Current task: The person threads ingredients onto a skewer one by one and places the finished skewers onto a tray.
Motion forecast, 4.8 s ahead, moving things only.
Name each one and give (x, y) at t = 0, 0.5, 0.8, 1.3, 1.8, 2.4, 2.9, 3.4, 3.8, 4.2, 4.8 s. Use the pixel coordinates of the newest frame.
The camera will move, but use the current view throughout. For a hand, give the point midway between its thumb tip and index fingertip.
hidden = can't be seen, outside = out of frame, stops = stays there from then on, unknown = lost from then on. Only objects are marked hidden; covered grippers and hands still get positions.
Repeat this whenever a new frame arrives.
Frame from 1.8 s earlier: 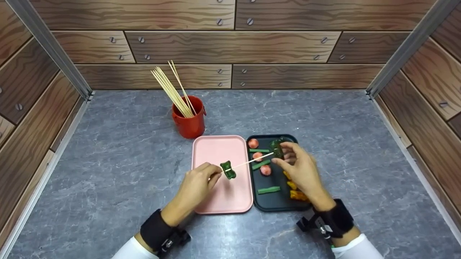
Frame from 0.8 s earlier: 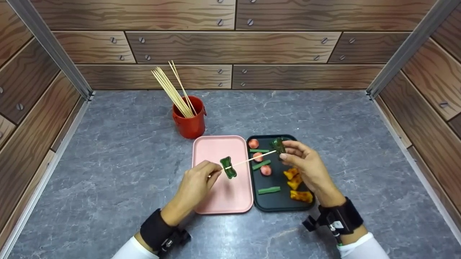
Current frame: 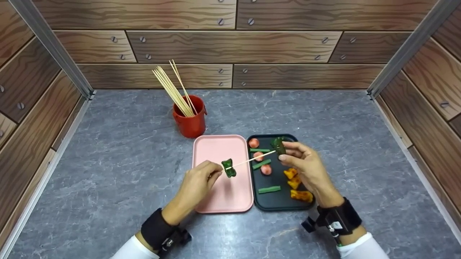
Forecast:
bamboo skewer: (247, 161) (250, 160) (251, 159) (253, 162) (257, 164) (252, 159) (252, 158) (249, 155) (251, 158) stops
brownish green pepper piece: (279, 147) (276, 149) (272, 149) (261, 157) (254, 162) (249, 159) (249, 159) (249, 156) (250, 159) stops
right hand: (285, 154) (282, 158) (278, 159) (268, 166) (260, 173) (281, 156) (290, 145) (288, 143) (287, 146) (287, 151) (287, 154)

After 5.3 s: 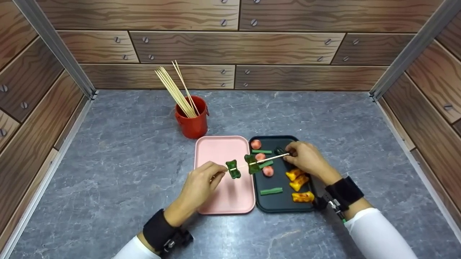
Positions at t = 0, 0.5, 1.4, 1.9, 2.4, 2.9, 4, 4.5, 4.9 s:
dark green pepper piece: (282, 152) (284, 150) (289, 146) (290, 147) (288, 147) (287, 147) (282, 147) stops

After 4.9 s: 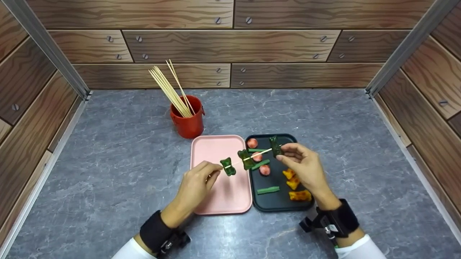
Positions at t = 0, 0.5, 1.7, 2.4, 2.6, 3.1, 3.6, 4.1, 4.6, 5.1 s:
bamboo skewer: (246, 159) (246, 159) (246, 160) (247, 162) (247, 162) (247, 162) (249, 161) (255, 162) (254, 161) (258, 163)
small green pepper piece: (228, 166) (228, 166) (228, 168) (229, 169) (229, 169) (230, 170) (233, 170) (236, 171) stops
dark green pepper piece: (275, 146) (274, 147) (272, 150) (272, 150) (272, 151) (271, 152) (275, 148) (256, 156) (266, 152) (255, 160)
left hand: (227, 173) (227, 173) (227, 174) (228, 175) (228, 175) (229, 176) (232, 176) (235, 177) stops
right hand: (285, 156) (285, 156) (280, 159) (280, 160) (279, 161) (279, 161) (283, 156) (266, 165) (274, 163) (264, 170)

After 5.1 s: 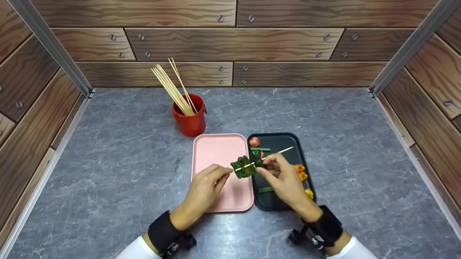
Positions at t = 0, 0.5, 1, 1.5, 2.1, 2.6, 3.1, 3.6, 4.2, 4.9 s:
bamboo skewer: (259, 161) (258, 161) (252, 159) (253, 164) (240, 154) (234, 154) (231, 156) (228, 159) (221, 158) (211, 163)
small green pepper piece: (238, 169) (237, 169) (233, 166) (234, 169) (224, 164) (222, 164) (221, 165) (220, 168) (214, 166) (211, 169)
brownish green pepper piece: (246, 166) (245, 165) (241, 163) (243, 167) (231, 160) (230, 160) (230, 162) (226, 163) (219, 162) (213, 161)
dark green pepper piece: (257, 158) (263, 155) (260, 156) (260, 161) (245, 150) (242, 147) (239, 148) (236, 152) (229, 152) (216, 149)
left hand: (237, 175) (236, 174) (234, 173) (234, 174) (224, 170) (224, 173) (223, 174) (222, 176) (213, 174) (213, 178)
right hand: (265, 169) (271, 166) (270, 167) (275, 161) (279, 158) (278, 160) (274, 162) stops

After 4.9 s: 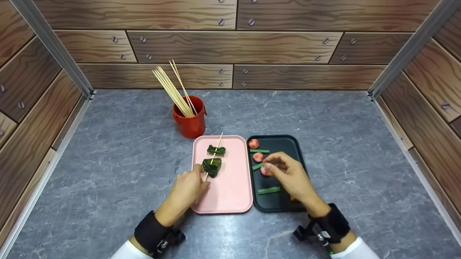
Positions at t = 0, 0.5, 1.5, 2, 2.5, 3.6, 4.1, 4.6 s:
bamboo skewer: (211, 164) (215, 164) (203, 172) stops
small green pepper piece: (210, 170) (213, 168) (204, 177) (206, 178) (203, 180) stops
brownish green pepper piece: (212, 163) (218, 161) (203, 168) stops
dark green pepper piece: (216, 150) (224, 151) (203, 154) stops
left hand: (213, 180) (215, 173) (212, 184) (214, 182) (202, 152) (191, 91) (197, 95) (201, 97)
right hand: (271, 166) (271, 166) (271, 166) (285, 158) (295, 158) stops

